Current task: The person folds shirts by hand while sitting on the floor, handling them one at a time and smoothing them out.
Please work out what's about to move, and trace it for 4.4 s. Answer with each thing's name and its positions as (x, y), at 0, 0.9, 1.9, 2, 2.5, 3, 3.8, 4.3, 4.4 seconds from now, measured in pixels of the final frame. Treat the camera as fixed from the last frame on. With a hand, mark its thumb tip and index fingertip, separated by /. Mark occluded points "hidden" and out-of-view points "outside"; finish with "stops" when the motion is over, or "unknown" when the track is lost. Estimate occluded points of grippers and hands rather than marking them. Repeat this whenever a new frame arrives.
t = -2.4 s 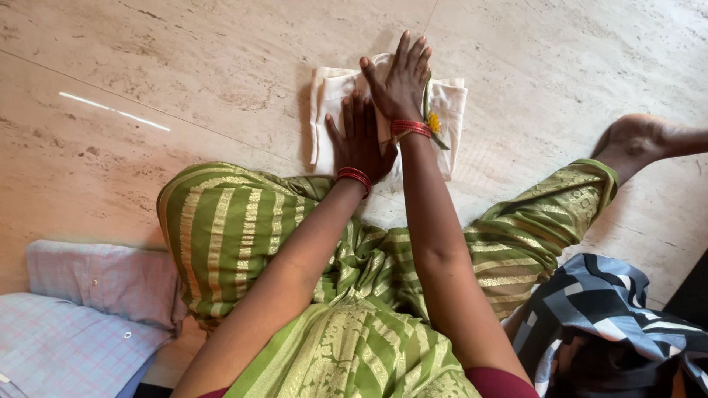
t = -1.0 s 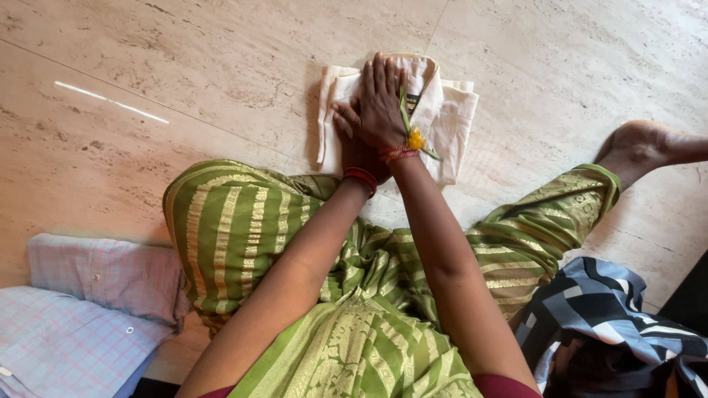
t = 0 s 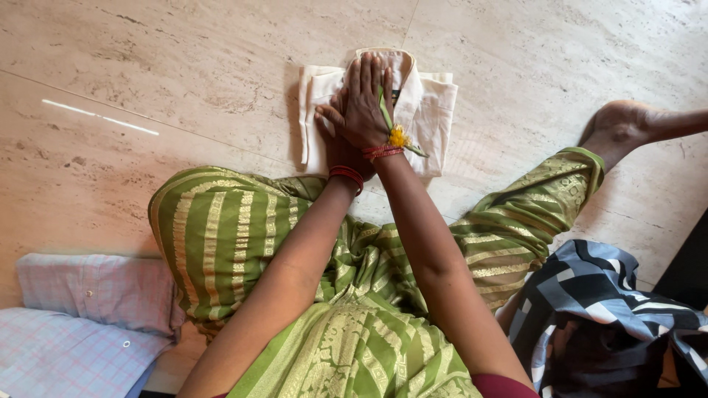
cream collared shirt: (376, 117) (376, 117) (376, 117) (376, 117) (376, 117) (376, 117) (376, 117) (377, 143) (369, 149)
left hand: (381, 134)/(359, 96) (383, 134)/(352, 90) (381, 134)/(353, 90) (381, 135)/(353, 90) (382, 134)/(353, 92) (382, 128)/(357, 85) (380, 130)/(354, 86) (320, 145)/(283, 116) (315, 147)/(278, 120)
right hand: (319, 109)/(360, 61) (387, 103)/(428, 74) (399, 150)/(436, 128) (395, 164)/(430, 143) (368, 88)/(415, 54) (365, 153)/(399, 120) (387, 130)/(417, 104) (399, 173)/(437, 161) (393, 173)/(420, 160)

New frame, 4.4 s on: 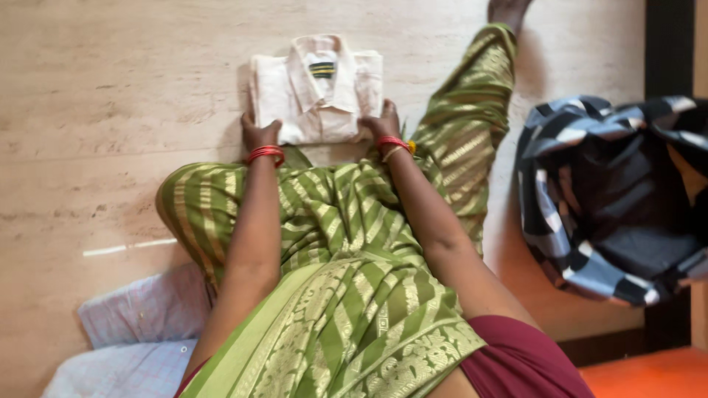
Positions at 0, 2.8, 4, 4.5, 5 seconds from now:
cream collared shirt: (317, 94) (679, 284) hidden hidden hidden
left hand: (280, 119)/(241, 109) (535, 204)/(539, 193) (487, 206)/(485, 192) (429, 206)/(428, 189) (211, 279)/(215, 269)
right hand: (358, 116)/(380, 96) (648, 257)/(676, 264) unknown

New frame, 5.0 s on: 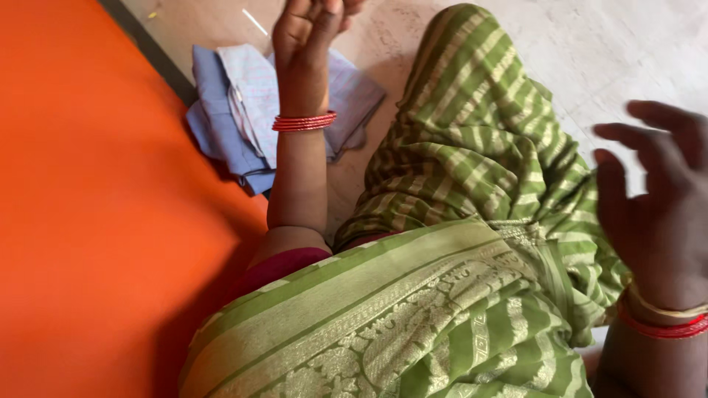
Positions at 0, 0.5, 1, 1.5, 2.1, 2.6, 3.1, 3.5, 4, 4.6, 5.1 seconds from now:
light blue and pink checked shirt: (310, 99) (310, 99) (271, 91) outside outside outside outside outside stops
left hand: (333, 9)/(342, 5) (192, 51)/(187, 62) (307, 59)/(302, 60) outside outside outside outside (603, 138)/(611, 120) (585, 124)/(582, 111) (554, 7)/outside outside
right hand: (614, 154)/(622, 135) (324, 134)/(297, 133) (354, 114)/(341, 109) (434, 52)/outside (592, 42)/outside outside outside outside outside (628, 180)/(647, 170) outside

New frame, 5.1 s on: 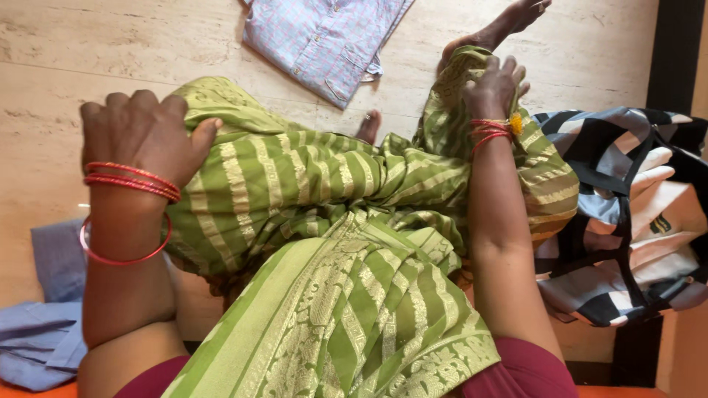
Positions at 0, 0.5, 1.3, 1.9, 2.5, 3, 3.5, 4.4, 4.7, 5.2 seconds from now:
light blue and pink checked shirt: (326, 39) (326, 39) (326, 39) (326, 39) (326, 39) (326, 39) (326, 39) outside outside (305, 1)
left hand: (217, 125)/(174, 121) (123, 144)/(104, 126) (92, 54)/(71, 40) unknown
right hand: (465, 84)/(483, 62) (455, 102)/(495, 72) (394, 140)/(412, 138) (432, 124)/(463, 111) (345, 175)/(344, 174) (340, 148)/(329, 145) (315, 122)/(316, 114) (349, 92)/(339, 92) (385, 70)/(395, 56) (377, 80)/(381, 72)

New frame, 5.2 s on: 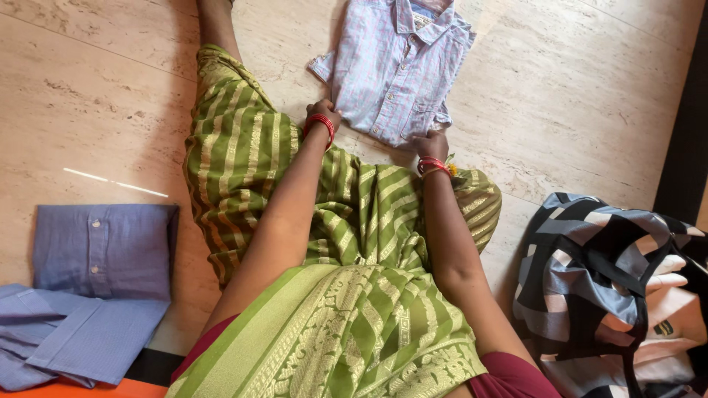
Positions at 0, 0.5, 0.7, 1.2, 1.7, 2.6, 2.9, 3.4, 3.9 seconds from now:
light blue and pink checked shirt: (396, 71) (459, 90) (427, 106) (367, 102) (373, 100) (391, 82) (388, 83) stops
left hand: (341, 108)/(333, 105) (359, 8)/(347, 31) (368, 8)/(357, 26) (354, 158)/(355, 142) (357, 150)/(348, 136) (369, 136)/(371, 133) (369, 141)/(369, 139) (367, 141)/(367, 140) (366, 134)/(368, 139)
right hand: (418, 137)/(422, 131) (584, 43)/(582, 39) (538, 36)/(549, 30) (385, 137)/(382, 127) (365, 136)/(364, 132) (384, 144)/(379, 135) (373, 138)/(380, 139) (374, 134)/(376, 132) (374, 133)/(376, 131)

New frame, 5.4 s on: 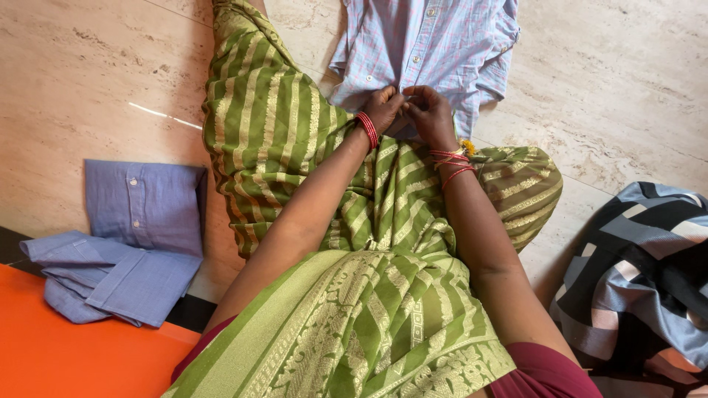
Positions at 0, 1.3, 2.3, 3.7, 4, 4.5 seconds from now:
light blue and pink checked shirt: (423, 53) (420, 57) (419, 57) (417, 62) (423, 56) (443, 27)
left hand: (404, 95)/(405, 102) (408, 117)/(403, 121) (397, 90)/(403, 89) (378, 79)/(371, 93) (367, 74)/(337, 49) outside
right hand: (405, 104)/(405, 93) (418, 86)/(427, 78) (412, 85)/(417, 87) (449, 68)/(480, 62) (428, 104)/(452, 85) (560, 57)/(563, 46)

